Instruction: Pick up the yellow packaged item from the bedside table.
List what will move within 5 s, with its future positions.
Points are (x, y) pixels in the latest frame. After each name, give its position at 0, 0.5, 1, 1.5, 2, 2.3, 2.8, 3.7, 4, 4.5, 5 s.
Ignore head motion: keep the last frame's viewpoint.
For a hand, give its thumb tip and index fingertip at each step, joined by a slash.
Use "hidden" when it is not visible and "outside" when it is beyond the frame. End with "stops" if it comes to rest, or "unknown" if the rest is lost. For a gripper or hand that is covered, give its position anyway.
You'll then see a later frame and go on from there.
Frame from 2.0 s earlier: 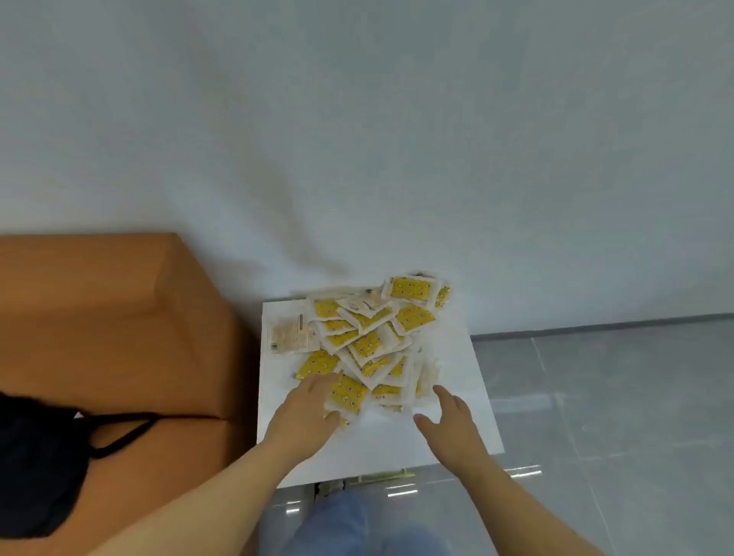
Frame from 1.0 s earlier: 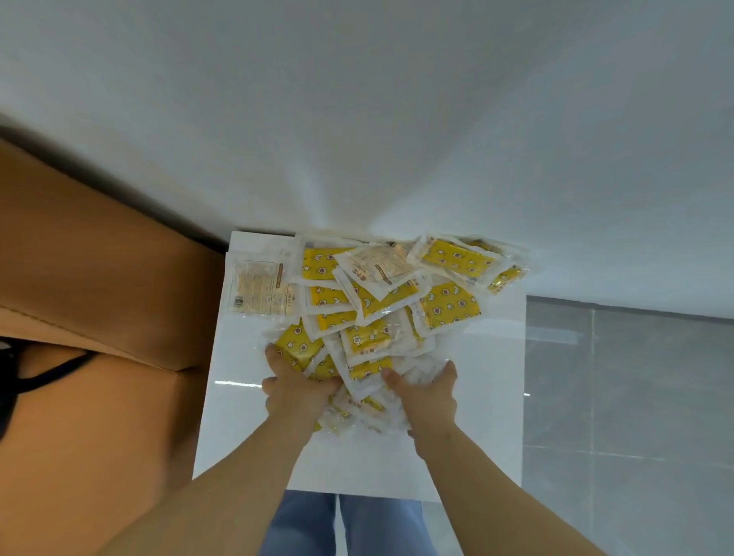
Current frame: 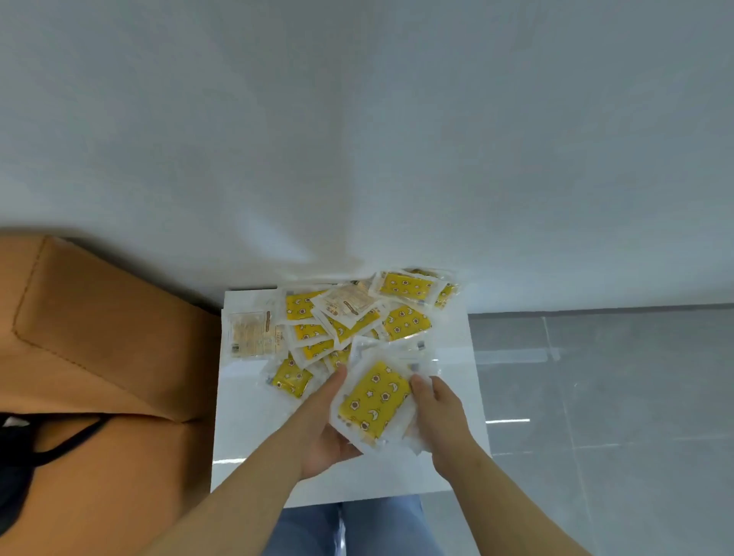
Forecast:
bunch of yellow and white packets: (378, 398) (339, 409) (339, 404) (360, 398) (384, 352) (386, 355) (311, 444) (355, 426) (347, 422) (309, 456) outside
left hand: (347, 368)/(370, 383) (328, 399)/(325, 384) (319, 386)/(313, 389) (322, 387)/(317, 385) (350, 330)/(329, 340) (340, 338)/(347, 340) (270, 417)/(276, 411) (328, 407)/(298, 380) (301, 404)/(301, 396) (250, 423)/(256, 403) outside
right hand: (414, 374)/(402, 382) (406, 375)/(416, 371) (371, 404)/(401, 365) (421, 381)/(431, 383) (450, 332)/(452, 323) (466, 340)/(462, 326) (389, 450)/(392, 443) (402, 424)/(408, 424) (395, 422)/(398, 421) (388, 472)/(390, 471) outside

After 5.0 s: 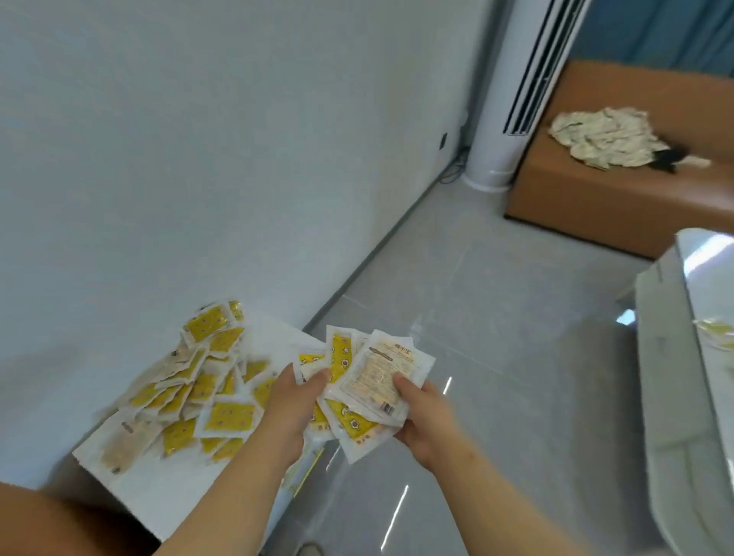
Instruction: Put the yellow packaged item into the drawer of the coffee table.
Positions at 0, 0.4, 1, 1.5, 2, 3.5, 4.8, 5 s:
bunch of yellow and white packets: (360, 386) outside outside outside outside outside outside outside
left hand: (327, 370)/(331, 361) (723, 516)/(733, 512) outside outside outside outside outside outside
right hand: (392, 380)/(385, 370) outside outside outside outside outside outside outside

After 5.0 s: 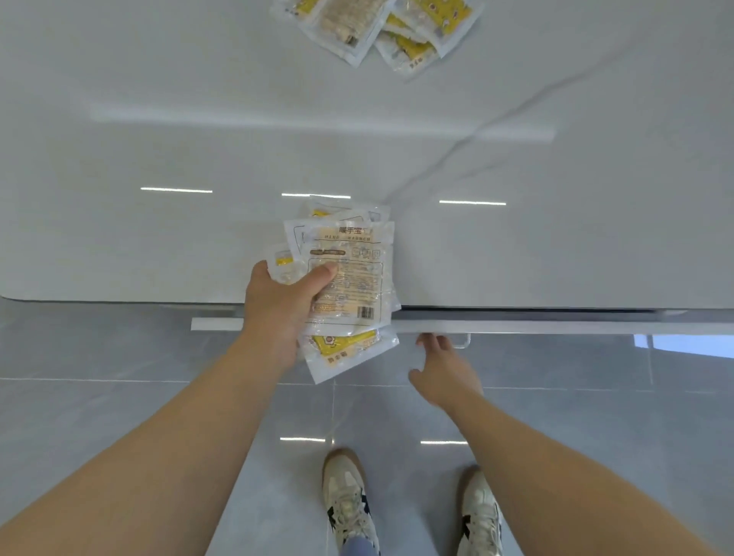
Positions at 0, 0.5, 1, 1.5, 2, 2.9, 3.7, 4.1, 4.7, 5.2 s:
bunch of yellow and white packets: (339, 287) (428, 391) (543, 421) (533, 364) (531, 371) (538, 371) (521, 351) (533, 363) (522, 381) (506, 373)
wide white drawer with grey lining: (459, 322) (446, 373) (453, 372) stops
left hand: (337, 263)/(306, 253) (433, 376)/(415, 358) (548, 402)/(533, 385) (519, 348)/(538, 344) (518, 358)/(510, 347) (529, 310)/(546, 322) (486, 347)/(483, 311) (534, 334)/(545, 324) (504, 371)/(514, 381) (499, 355)/(485, 322)
right hand: (416, 368)/(417, 340) (560, 427)/(554, 421) (610, 389)/(588, 390) (545, 344)/(535, 326) (561, 357)/(553, 341) (571, 361)/(550, 338) (571, 338)/(562, 322) (569, 339)/(561, 323) (641, 334)/(628, 337) (574, 373)/(582, 381)

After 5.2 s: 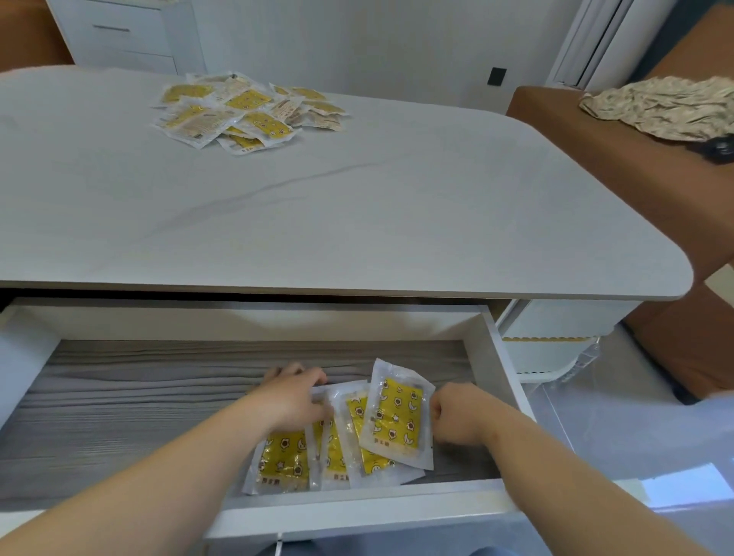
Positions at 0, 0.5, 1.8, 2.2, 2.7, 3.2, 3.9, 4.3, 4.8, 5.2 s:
bunch of yellow and white packets: (350, 433) (355, 444) (403, 432) (390, 429) (386, 434) (385, 437) (393, 429) (405, 433) stops
left hand: (337, 405)/(330, 375) (344, 445)/(330, 383) (397, 407)/(402, 377) (346, 371)/(366, 372) (343, 374)/(364, 370) (346, 377)/(374, 364) (331, 375)/(332, 374) (368, 380)/(374, 369) (375, 409)/(374, 370) (377, 417)/(371, 373)
right hand: (430, 422)/(437, 427) (399, 454)/(370, 379) (426, 422)/(424, 373) (416, 425)/(404, 372) (404, 432)/(373, 381) (395, 428)/(368, 387) (408, 388)/(400, 364) (448, 395)/(430, 378) (441, 395)/(421, 360) (439, 397)/(434, 373)

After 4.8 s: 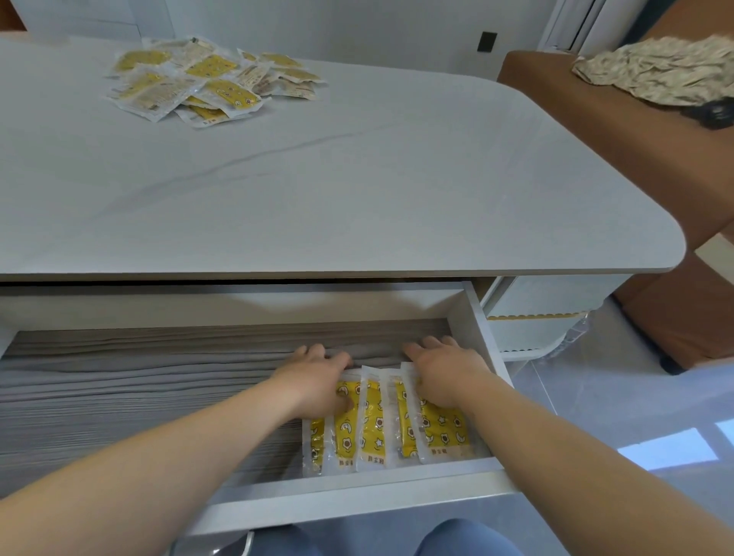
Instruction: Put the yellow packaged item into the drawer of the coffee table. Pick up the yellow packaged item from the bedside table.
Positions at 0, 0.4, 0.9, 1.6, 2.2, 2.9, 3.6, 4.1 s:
bunch of yellow and white packets: (388, 420) (387, 419) (393, 403) (393, 403) (393, 403) hidden hidden hidden
left hand: (356, 395)/(355, 354) (357, 404)/(352, 357) (332, 341)/(332, 311) unknown
right hand: (424, 378)/(404, 342) (422, 380)/(417, 356) (385, 337)/(386, 320) unknown

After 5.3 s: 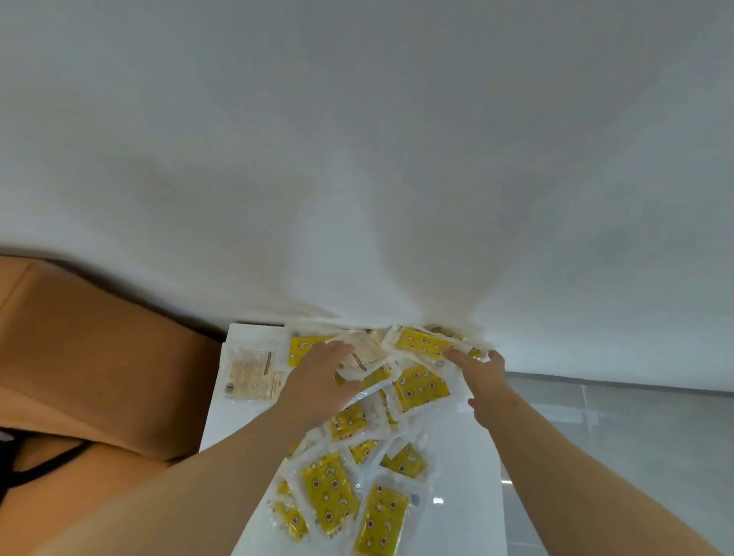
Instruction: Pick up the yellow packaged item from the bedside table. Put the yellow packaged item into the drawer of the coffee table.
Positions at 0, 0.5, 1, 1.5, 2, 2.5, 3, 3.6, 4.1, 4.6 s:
handful of yellow patterned packets: (358, 369) (364, 380) (327, 398) (314, 399) (339, 437) (333, 463) (290, 553) hidden hidden hidden
handful of yellow patterned packets: (427, 344) (416, 350) (409, 399) (390, 396) (400, 409) (407, 451) (470, 489) hidden hidden hidden
left hand: (359, 372)/(356, 340) (361, 368)/(353, 341) (307, 398)/(305, 409) (328, 395)/(283, 370) (341, 426)/(327, 410) (344, 440)/(327, 407) (318, 436)/(327, 412) unknown
right hand: (444, 348)/(486, 347) (419, 346)/(441, 345) (414, 402)/(425, 412) (384, 408)/(418, 370) (393, 422)/(411, 413) (399, 455)/(402, 456) (453, 494)/(457, 482) unknown

